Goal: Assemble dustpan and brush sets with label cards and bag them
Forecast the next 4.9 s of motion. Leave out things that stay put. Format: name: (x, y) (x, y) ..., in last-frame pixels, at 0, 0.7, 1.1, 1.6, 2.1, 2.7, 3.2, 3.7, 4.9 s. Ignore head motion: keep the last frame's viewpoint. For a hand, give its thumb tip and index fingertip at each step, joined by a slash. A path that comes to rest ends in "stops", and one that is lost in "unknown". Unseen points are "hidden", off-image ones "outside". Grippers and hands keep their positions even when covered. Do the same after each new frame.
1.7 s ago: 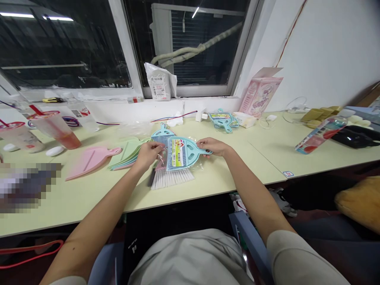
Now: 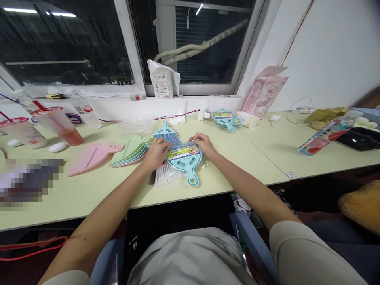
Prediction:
left hand: (168, 147)/(174, 147) (167, 154)/(178, 155) (167, 151)/(171, 154) (169, 153)/(171, 156) (169, 151)/(169, 155) (169, 149)/(169, 153) (167, 146)/(169, 140) (172, 154)/(180, 146) (173, 156)/(184, 155)
right hand: (193, 143)/(195, 142) (190, 147)/(193, 152) (191, 146)/(195, 150) (193, 144)/(196, 148) (193, 143)/(196, 148) (197, 141)/(197, 143) (189, 163)/(192, 159) (188, 150)/(180, 144) (185, 149)/(182, 148)

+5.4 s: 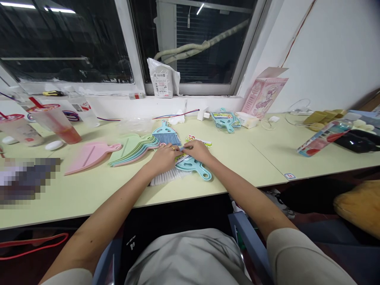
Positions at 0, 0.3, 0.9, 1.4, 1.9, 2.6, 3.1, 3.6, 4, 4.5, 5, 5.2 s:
bagged blue dustpan and brush set: (188, 162) (188, 162) (188, 162) (188, 161) (188, 162) (189, 148) (189, 122) (188, 125) (188, 127) (186, 128) (191, 125) (191, 125)
pink dustpan: (91, 155) (91, 155) (91, 155) (91, 155) (91, 155) (91, 155) (91, 155) (91, 155) (91, 155) (91, 155) (79, 159) (79, 159)
left hand: (173, 156)/(184, 155) (173, 156)/(182, 157) (170, 155)/(172, 157) (165, 156)/(172, 158) (169, 160)/(169, 164) (170, 154)/(173, 156) (157, 141)/(161, 135) (152, 140)/(158, 139) (151, 140)/(156, 139) (149, 139)/(154, 138) (121, 148)/(117, 147) (120, 150)/(116, 152)
right hand: (184, 150)/(183, 148) (188, 148)/(185, 148) (191, 146)/(193, 145) (197, 147)/(195, 147) (194, 145)/(193, 147) (211, 161)/(210, 159) (209, 127)/(208, 123) unknown

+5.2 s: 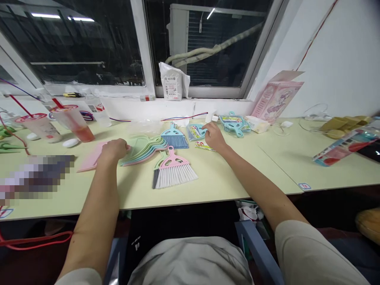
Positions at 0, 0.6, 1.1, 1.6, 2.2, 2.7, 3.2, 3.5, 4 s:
pink dustpan: (93, 157) (180, 167) (205, 145) (202, 147) (196, 157) (190, 160) stops
pink brush with white bristles: (175, 167) (175, 167) (175, 167) (176, 166) (187, 148) (189, 157) stops
left hand: (130, 150)/(126, 151) (191, 124)/(194, 124) (175, 140)/(173, 144) (170, 157)/(173, 153) (178, 140)/(177, 137) (184, 147)/(185, 145) (185, 149)/(183, 149) (189, 146)/(184, 147) (188, 145)/(186, 145)
right hand: (207, 133)/(200, 130) (185, 151)/(184, 126) (207, 136)/(205, 133) (206, 138)/(204, 136) (193, 137)/(191, 142) (188, 147)/(190, 149) (188, 146)/(196, 151) (186, 147)/(195, 152) (189, 144)/(196, 149)

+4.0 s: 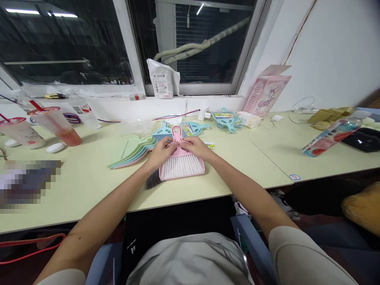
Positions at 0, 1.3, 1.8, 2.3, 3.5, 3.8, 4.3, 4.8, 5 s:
pink dustpan: (182, 159) (173, 138) (175, 140) hidden (179, 145) (180, 145) (190, 159) (194, 147) (192, 144)
pink brush with white bristles: (180, 157) (172, 136) (173, 139) hidden (176, 142) (177, 142) (190, 156) (195, 144) (194, 141)
yellow-green label card: (208, 145) (206, 144) (210, 127) (179, 146) (180, 151) (180, 149) (188, 162) (192, 150) (189, 146)
left hand: (179, 143)/(177, 144) (164, 132)/(163, 131) (167, 134)/(166, 133) unknown
right hand: (180, 142)/(188, 148) (213, 146)/(214, 141) (219, 126)/(219, 125) (192, 137)/(190, 137) (187, 143)/(187, 138) (187, 139)/(189, 139) (191, 140)/(191, 141) (200, 134)/(200, 134) (202, 132)/(202, 132)

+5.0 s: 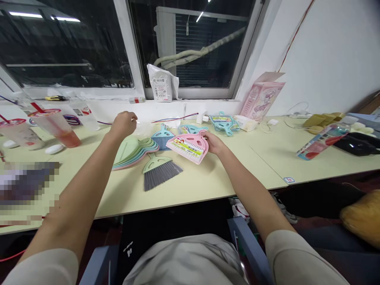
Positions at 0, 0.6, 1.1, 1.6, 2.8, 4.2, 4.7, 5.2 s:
pink dustpan: (189, 146) (189, 144) (200, 149) (197, 139) (175, 139) (174, 141) stops
pink brush with white bristles: (191, 144) (191, 142) (200, 146) (198, 136) (176, 137) (176, 139) stops
yellow-green label card: (187, 148) (186, 145) (199, 151) (194, 140) (168, 141) (168, 142) stops
clear plastic bag: hidden (142, 125) (167, 133) (195, 161) (196, 160) (204, 145) (205, 138) (202, 142)
left hand: (138, 122)/(139, 121) (137, 128)/(139, 121) (167, 145)/(173, 141) (173, 163)/(188, 164) (160, 141)/(165, 135) (160, 142)/(166, 136) stops
right hand: (200, 135)/(199, 135) (201, 134)/(201, 134) (203, 133)/(204, 133) (207, 129)/(207, 129) (202, 137)/(206, 140) (210, 135)/(213, 135) (220, 128)/(222, 129) (208, 131)/(212, 132)

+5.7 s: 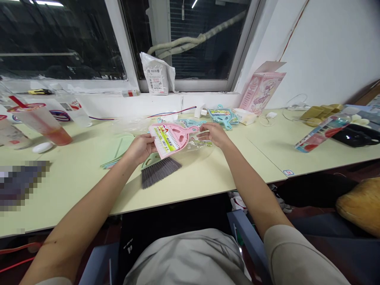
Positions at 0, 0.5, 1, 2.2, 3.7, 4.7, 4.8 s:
pink dustpan: (172, 137) (174, 139) (177, 141) (181, 138) (186, 161) stops
pink brush with white bristles: (174, 135) (176, 137) (179, 139) (183, 137) (187, 163) stops
yellow-green label card: (165, 139) (168, 141) (171, 143) (175, 141) (180, 156) (178, 154) (178, 154)
clear plastic bag: (197, 141) (195, 141) (192, 145) (183, 141) (184, 161) stops
left hand: (157, 140)/(163, 134) (159, 141)/(164, 135) (162, 141)/(166, 137) (161, 138)/(161, 138) (170, 148)/(175, 143) (171, 147)/(173, 148) (170, 147)/(172, 148)
right hand: (201, 127)/(202, 128) (199, 131)/(199, 128) (197, 132)/(198, 128) (203, 131)/(203, 125) (186, 145)/(185, 138) (184, 141)/(186, 137) (184, 141)/(186, 136)

